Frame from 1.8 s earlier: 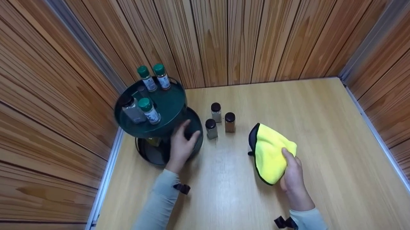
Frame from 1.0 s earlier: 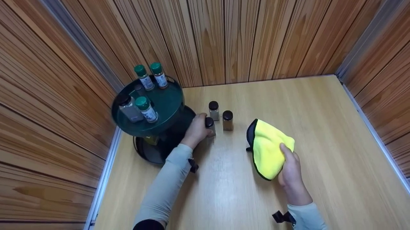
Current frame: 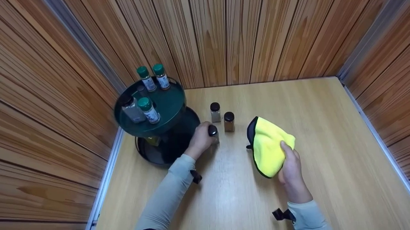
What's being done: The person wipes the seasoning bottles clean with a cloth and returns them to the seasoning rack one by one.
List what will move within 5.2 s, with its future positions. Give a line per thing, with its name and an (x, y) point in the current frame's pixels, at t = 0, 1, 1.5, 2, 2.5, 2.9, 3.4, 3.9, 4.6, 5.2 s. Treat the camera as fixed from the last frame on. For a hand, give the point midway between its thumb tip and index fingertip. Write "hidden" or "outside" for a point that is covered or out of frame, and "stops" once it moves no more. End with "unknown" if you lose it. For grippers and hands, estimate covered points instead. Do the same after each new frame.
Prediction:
black-capped glass bottle of greenish seasoning: (213, 134) (223, 142) (238, 155) (239, 158) (238, 159) (235, 160) stops
yellow cloth with black trim: (270, 146) (275, 144) (275, 143) (270, 145) (257, 147) (239, 149) (236, 154) (246, 155) (236, 155) (237, 152)
left hand: (218, 134) (228, 143) (243, 155) stops
right hand: (282, 141) (288, 139) (285, 139) (279, 141) (263, 143) (243, 151) (239, 164) (252, 159) (242, 163) (243, 152)

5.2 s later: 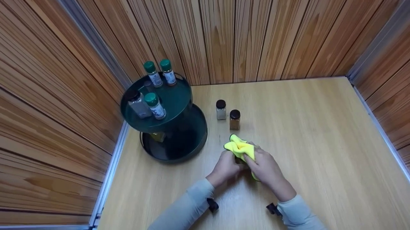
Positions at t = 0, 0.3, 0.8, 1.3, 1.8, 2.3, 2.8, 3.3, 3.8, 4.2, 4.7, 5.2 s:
yellow cloth with black trim: (242, 150) (244, 149) (247, 154) (240, 152) (250, 155) (257, 158) (257, 158) (258, 158) (259, 154) (259, 153) (256, 157) (258, 158)
right hand: (249, 150) (242, 159) (253, 155) (244, 161) (257, 162) (264, 154) stops

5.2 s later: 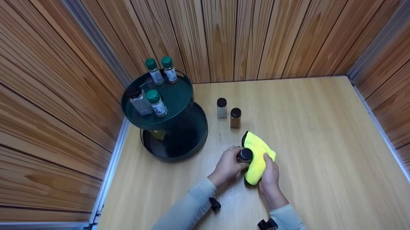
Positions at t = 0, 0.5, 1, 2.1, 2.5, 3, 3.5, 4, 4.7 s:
yellow cloth with black trim: (258, 157) (259, 155) (260, 151) (272, 149) (269, 149) (263, 147) (256, 148) stops
right hand: (267, 153) (267, 152) (270, 149) (284, 147) (282, 146) (274, 144) (264, 147) (266, 142) (266, 143)

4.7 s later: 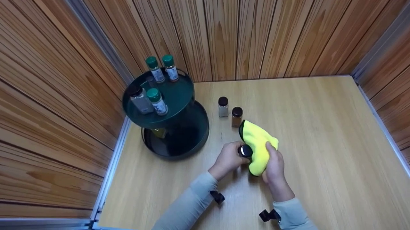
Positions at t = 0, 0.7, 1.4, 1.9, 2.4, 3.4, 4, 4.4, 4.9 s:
yellow cloth with black trim: (258, 146) (258, 146) (258, 151) (259, 149) (259, 148) (258, 152) (260, 150) (263, 148) (269, 149)
right hand: (267, 143) (267, 145) (265, 148) (267, 147) (267, 145) (265, 149) (267, 147) (274, 145) (280, 146)

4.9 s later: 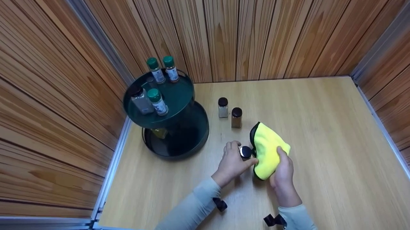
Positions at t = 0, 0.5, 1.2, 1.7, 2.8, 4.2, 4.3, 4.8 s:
black-capped glass bottle of greenish seasoning: (245, 153) (245, 153) (245, 154) (244, 153) (244, 153) (237, 151) (235, 148) (243, 150)
yellow cloth with black trim: (268, 149) (265, 145) (256, 151) (256, 146) (257, 146) (259, 153) (260, 153) (254, 153)
right hand: (280, 146) (275, 142) (263, 149) (265, 145) (265, 144) (266, 150) (267, 151) (262, 146)

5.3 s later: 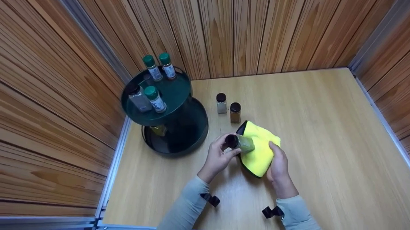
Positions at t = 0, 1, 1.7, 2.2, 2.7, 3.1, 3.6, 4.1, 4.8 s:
black-capped glass bottle of greenish seasoning: (240, 143) (243, 145) (227, 137) (205, 135) (186, 133) (172, 133) (164, 137) stops
yellow cloth with black trim: (259, 148) (256, 144) (260, 147) (265, 145) (266, 145) (269, 144) (274, 143) (276, 143) (278, 144)
left hand: (242, 142) (247, 145) (233, 136) (209, 132) (189, 130) (175, 131) (168, 134) (166, 134) (165, 133)
right hand: (269, 141) (269, 140) (274, 142) (278, 142) (279, 140) (283, 140) (288, 140) (289, 140) (293, 140)

